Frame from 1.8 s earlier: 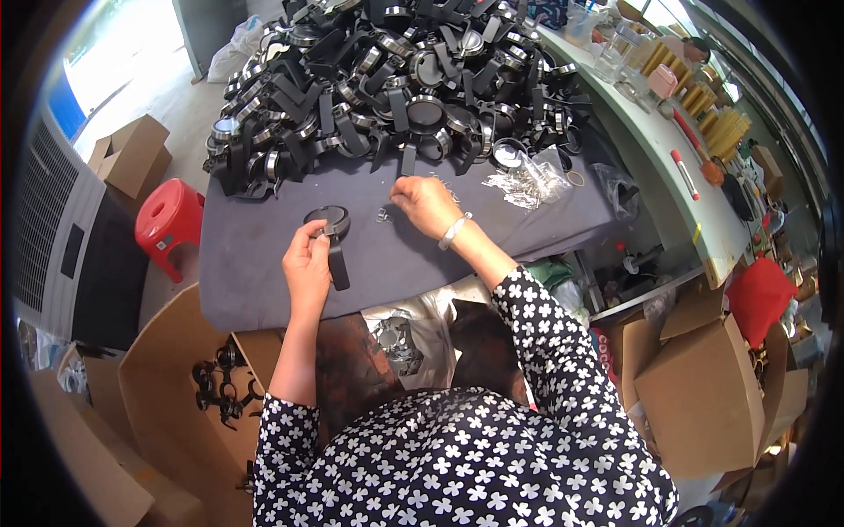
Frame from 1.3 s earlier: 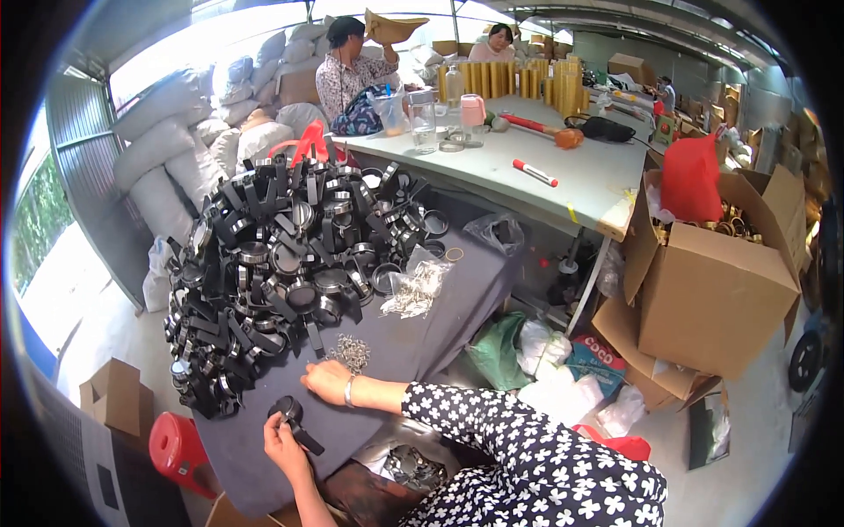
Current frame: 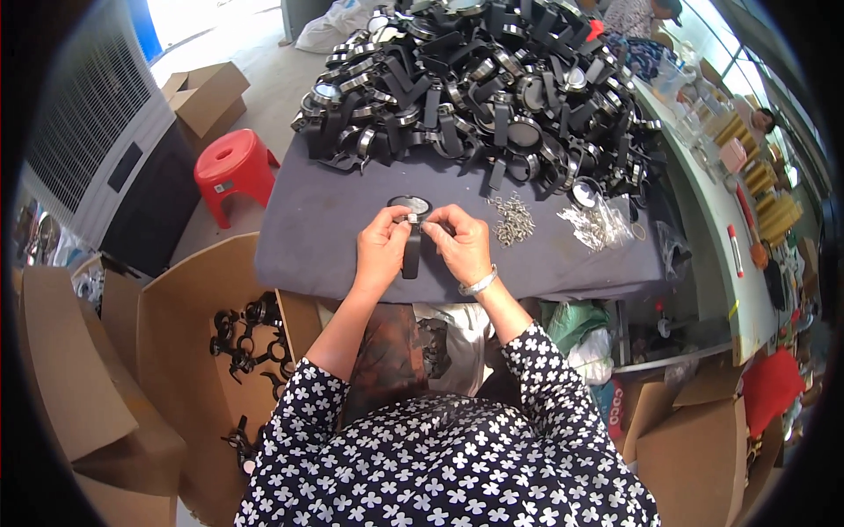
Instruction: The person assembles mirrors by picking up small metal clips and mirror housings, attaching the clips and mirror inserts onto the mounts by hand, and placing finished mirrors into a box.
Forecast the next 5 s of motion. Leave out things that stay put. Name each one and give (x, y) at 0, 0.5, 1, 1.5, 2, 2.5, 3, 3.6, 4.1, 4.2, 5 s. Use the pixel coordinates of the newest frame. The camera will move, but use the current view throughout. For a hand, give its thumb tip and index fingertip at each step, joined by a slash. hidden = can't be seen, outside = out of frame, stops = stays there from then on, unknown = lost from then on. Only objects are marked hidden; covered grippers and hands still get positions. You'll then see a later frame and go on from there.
right hand: (428, 229)/(432, 227) (421, 229)/(426, 225) (414, 228)/(419, 226) (423, 226)/(425, 225) (566, 220)/(564, 215) (559, 211)/(559, 213) (554, 214)/(555, 209) (445, 225)/(449, 220) (421, 227)/(420, 221) (420, 226)/(419, 220) (414, 211)/(417, 203)

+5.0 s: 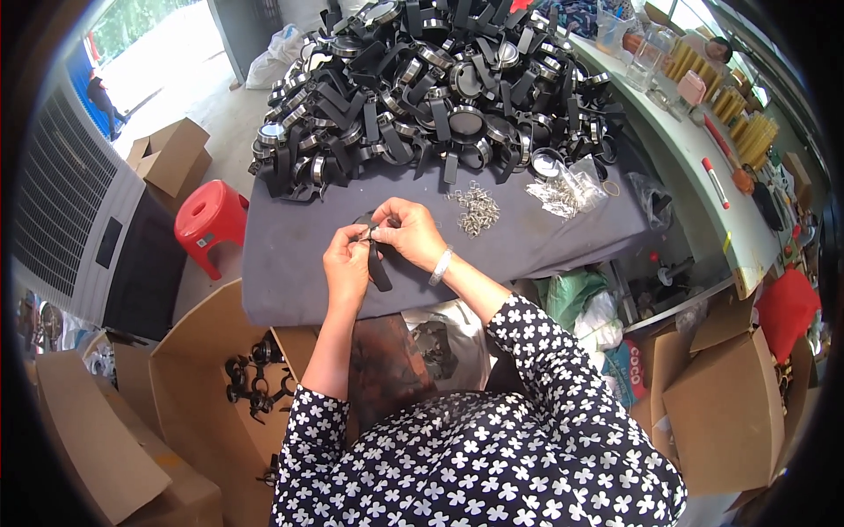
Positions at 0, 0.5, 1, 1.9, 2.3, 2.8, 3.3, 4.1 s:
black ring housing with handle: (372, 241) (378, 257) (380, 243) (365, 255) (355, 264) (377, 244) (251, 413) hidden
left hand: (364, 240)/(367, 229) (378, 253)/(384, 244) (368, 249)/(364, 242) (361, 252)/(362, 251) (363, 269)/(355, 256) (379, 254)/(368, 243) (250, 425)/(250, 426) (326, 395)/(319, 387)
right hand: (376, 230)/(377, 222) (384, 263)/(392, 228) (391, 246)/(406, 222) (382, 253)/(379, 241) (372, 262)/(372, 249) (378, 243)/(378, 234) (464, 240)/(471, 236) (610, 197)/(612, 195)

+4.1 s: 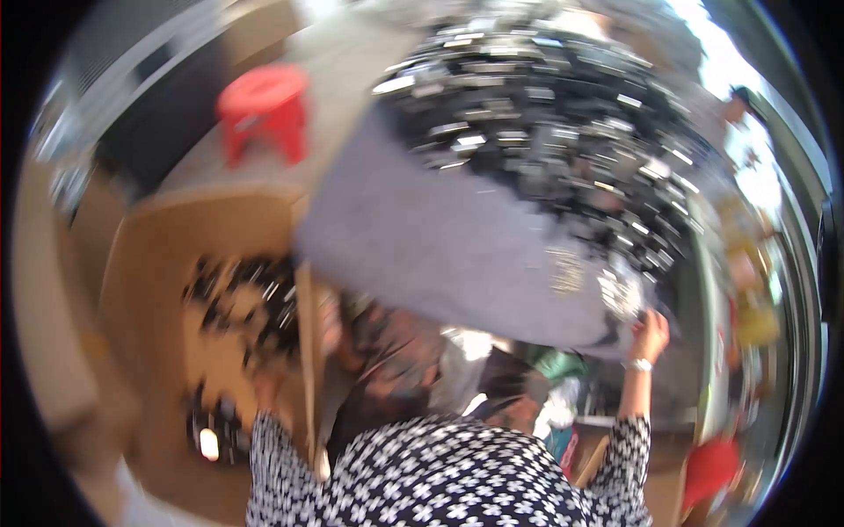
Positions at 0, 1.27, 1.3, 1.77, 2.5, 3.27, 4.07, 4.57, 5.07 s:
black ring housing with handle: hidden (372, 318) (395, 326) (483, 246) (473, 239) (461, 242) (468, 244) (481, 242) (476, 244)
left hand: (282, 346)/(277, 335) (351, 299)/(352, 290) (381, 303)/(381, 293) (465, 257)/(449, 211) (470, 248)/(471, 218) (463, 249)/(465, 218) (467, 247)/(468, 217) (477, 250)/(478, 220) (466, 257)/(467, 227)
right hand: (649, 310)/(650, 308) (489, 328)/(493, 309) (479, 338)/(484, 319) (481, 309)/(494, 307) (591, 274)/(590, 270) (506, 256)/(506, 253) (503, 265)/(501, 260) (481, 328)/(484, 332) unknown

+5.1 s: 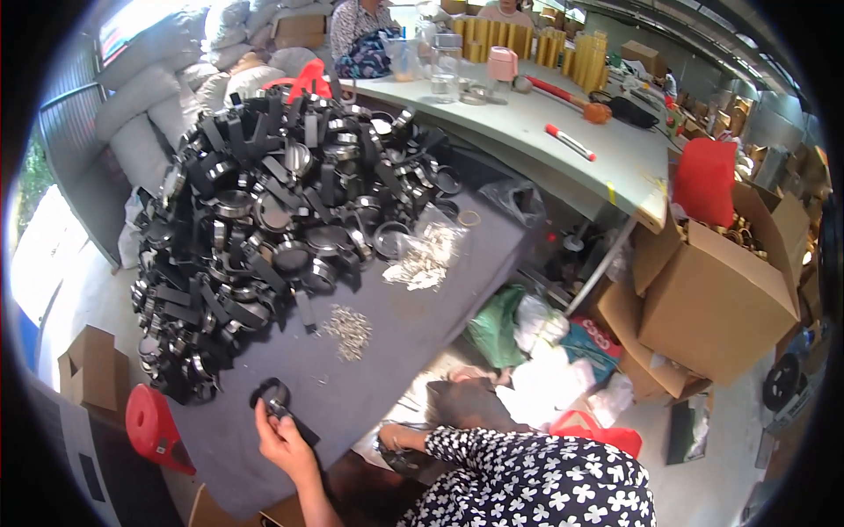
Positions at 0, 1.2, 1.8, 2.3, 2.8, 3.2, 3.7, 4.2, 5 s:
round mirror insert with tab: hidden hidden hidden hidden hidden hidden (396, 438) (317, 399) (310, 413)
left hand: (283, 420)/(261, 403) (291, 426)/(264, 407) (286, 419)/(264, 401) (278, 412)/(258, 395) (274, 410)/(255, 392) (276, 411)/(258, 392) (277, 413)/(274, 398) (271, 413)/(281, 403) (268, 411)/(283, 411)

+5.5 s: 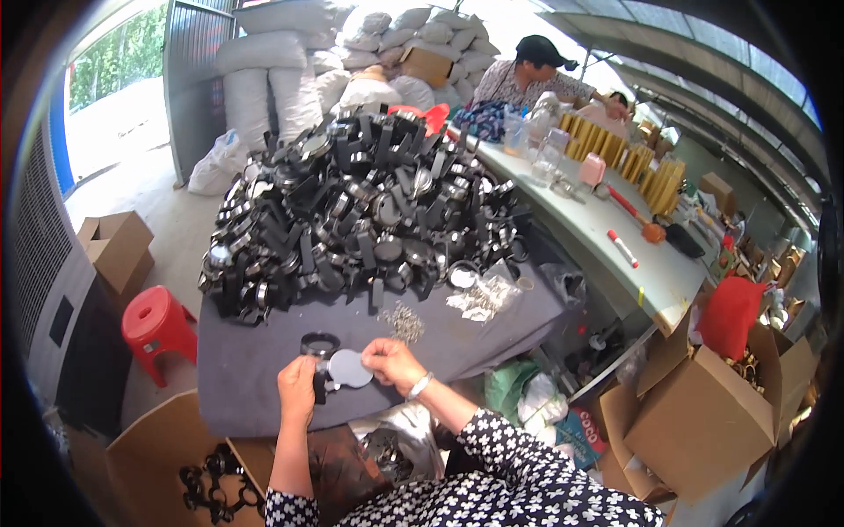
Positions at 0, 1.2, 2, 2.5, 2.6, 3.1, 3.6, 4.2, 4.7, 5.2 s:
round mirror insert with tab: (348, 369) hidden (356, 350) stops
round mirror insert with tab: hidden hidden (363, 371) (368, 378) (368, 377) hidden hidden (314, 348) stops
left hand: (306, 364)/(316, 372) (300, 361)/(308, 372) (303, 365)/(308, 366) (306, 366)/(300, 347) (309, 366)/(300, 345) (306, 368)/(293, 346) (307, 375)/(296, 349) (320, 373)/(292, 341) (322, 372)/(304, 345) (320, 374)/(309, 350)
right hand: (358, 362)/(360, 363) (307, 367)/(318, 363) (361, 395)/(362, 390) (364, 411)/(359, 399) (364, 409)/(361, 398) (366, 393)/(366, 389) (364, 364)/(363, 361) (322, 353)/(322, 349) (325, 357)/(323, 353) (324, 367)/(322, 358)

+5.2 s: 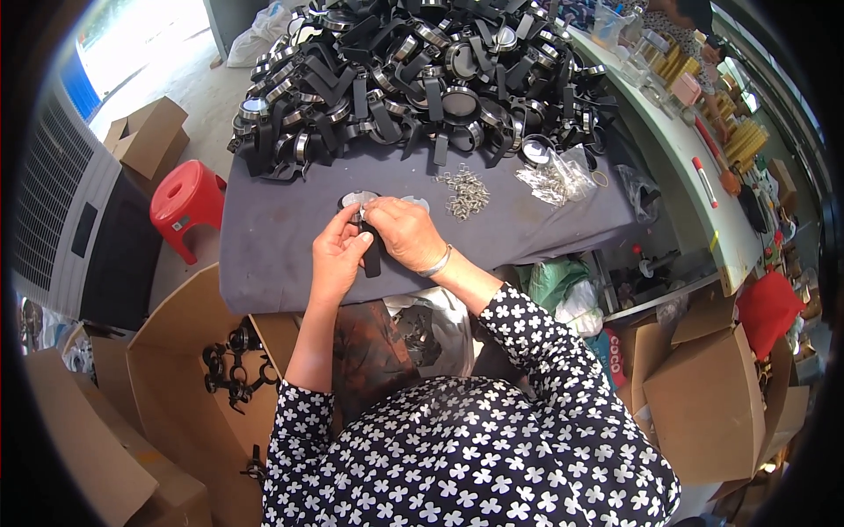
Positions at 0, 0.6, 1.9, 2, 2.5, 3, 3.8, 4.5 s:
left hand: (368, 234)/(359, 204) (356, 221)/(359, 207) stops
right hand: (375, 225)/(373, 215) (370, 225)/(369, 216) (369, 229)/(365, 220) (374, 227)/(368, 218) (448, 193)/(447, 187) (438, 211)/(440, 209) (478, 164)/(479, 166) (463, 169)/(465, 169)

